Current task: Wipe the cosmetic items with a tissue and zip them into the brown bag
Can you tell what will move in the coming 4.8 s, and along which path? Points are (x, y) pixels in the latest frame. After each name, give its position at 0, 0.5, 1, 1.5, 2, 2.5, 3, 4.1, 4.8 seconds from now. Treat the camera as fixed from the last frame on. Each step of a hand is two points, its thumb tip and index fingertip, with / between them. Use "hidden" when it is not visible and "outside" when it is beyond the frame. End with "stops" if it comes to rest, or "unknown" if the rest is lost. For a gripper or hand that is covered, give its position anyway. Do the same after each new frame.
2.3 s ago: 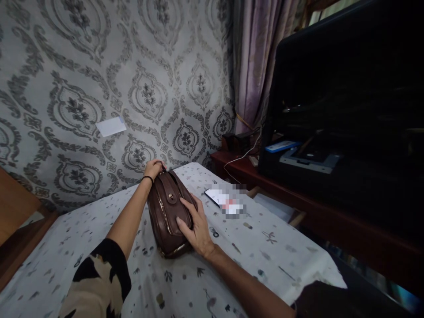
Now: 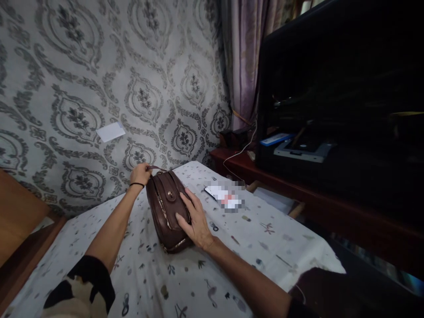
left hand: (150, 170)/(152, 169) (153, 170)/(155, 168) (160, 171)/(160, 171) (171, 175)/(164, 177) (169, 181)/(165, 178) (165, 179)/(165, 179) (164, 177)/(164, 180) (167, 183)/(167, 181) (165, 184)/(167, 184)
right hand: (178, 214)/(179, 193) (178, 214)/(179, 193) (178, 214)/(179, 193) (178, 214)/(179, 193) (178, 214)/(179, 193) (173, 213)/(176, 191) (156, 208)/(164, 188) (161, 201)/(166, 184) (164, 203)/(166, 184)

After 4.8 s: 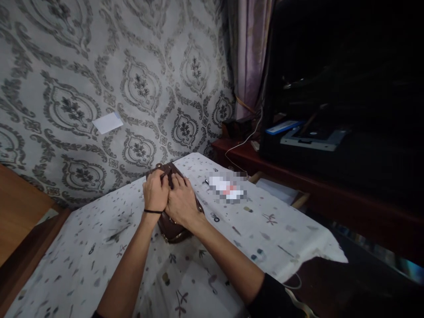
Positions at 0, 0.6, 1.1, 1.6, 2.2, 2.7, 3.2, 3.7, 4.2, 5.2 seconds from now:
left hand: (165, 176)/(167, 176) (168, 180)/(169, 178) (167, 182)/(169, 180) (169, 185)/(170, 183) (163, 182)/(166, 180) (153, 169)/(152, 177) (156, 174)/(157, 180) (172, 168)/(173, 169) (172, 168)/(172, 172) (182, 189)/(179, 185)
right hand: (164, 195)/(166, 176) (165, 208)/(167, 190) (164, 208)/(168, 190) (166, 208)/(168, 190) (165, 207)/(166, 189) (164, 207)/(165, 189) (164, 206)/(164, 190) (166, 208)/(167, 192) (164, 207)/(167, 190) (167, 210)/(168, 189)

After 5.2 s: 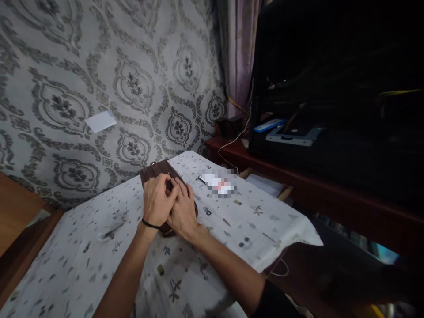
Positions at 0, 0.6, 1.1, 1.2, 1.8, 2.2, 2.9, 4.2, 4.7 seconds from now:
left hand: (175, 183)/(172, 180) (173, 185)/(172, 186) (145, 176)/(145, 177) (143, 176)/(144, 179) (149, 184)/(153, 188) (155, 185)/(159, 180) (174, 185)/(171, 194) (171, 196)/(169, 198) (174, 202)/(175, 205)
right hand: (161, 204)/(162, 185) (166, 202)/(163, 188) (162, 203)/(162, 187) (163, 205)/(162, 188) (164, 206)/(163, 189) (164, 205)/(163, 189) (165, 208)/(168, 188) (171, 211)/(169, 194) (174, 210)/(171, 194)

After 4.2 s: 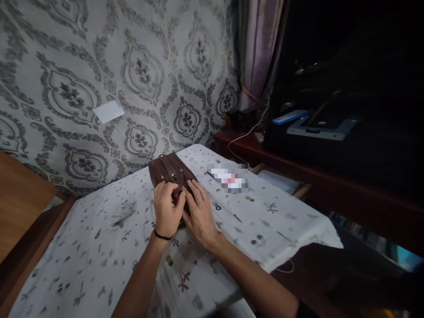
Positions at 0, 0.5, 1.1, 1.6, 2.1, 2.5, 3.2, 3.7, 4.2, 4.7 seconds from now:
left hand: (182, 190)/(180, 192) (185, 196)/(186, 199) (187, 201)/(189, 207) (184, 203)/(186, 204) (185, 204)/(188, 205) (186, 206)/(189, 208) (188, 211)/(193, 215) (188, 212)/(193, 215) (189, 211)/(191, 214) (193, 207)/(195, 215)
right hand: (181, 205)/(180, 188) (184, 204)/(181, 188) (185, 202)/(181, 187) (185, 208)/(183, 189) (189, 209)/(183, 193) (190, 209)/(183, 193) (189, 210)/(184, 194) (189, 210)/(184, 193) (194, 213)/(187, 201) (196, 214)/(185, 202)

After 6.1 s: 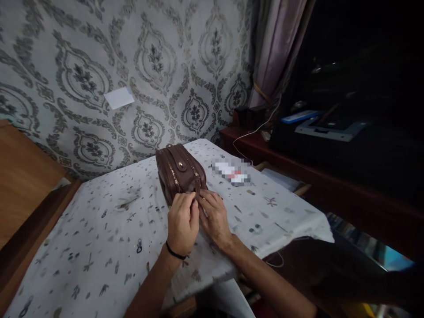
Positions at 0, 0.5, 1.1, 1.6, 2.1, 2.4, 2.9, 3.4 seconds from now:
left hand: (194, 202)/(200, 195) (195, 204)/(201, 196) (197, 209)/(204, 201) (196, 212)/(201, 202) (197, 213)/(202, 205) (198, 215)/(203, 205) (200, 222)/(207, 220) (199, 221)/(205, 227)
right hand: (199, 203)/(189, 193) (198, 204)/(187, 193) (197, 205)/(188, 191) (205, 201)/(195, 202) (203, 201)/(196, 205) (199, 196)/(200, 207) (199, 197)/(205, 208) (194, 195)/(200, 203)

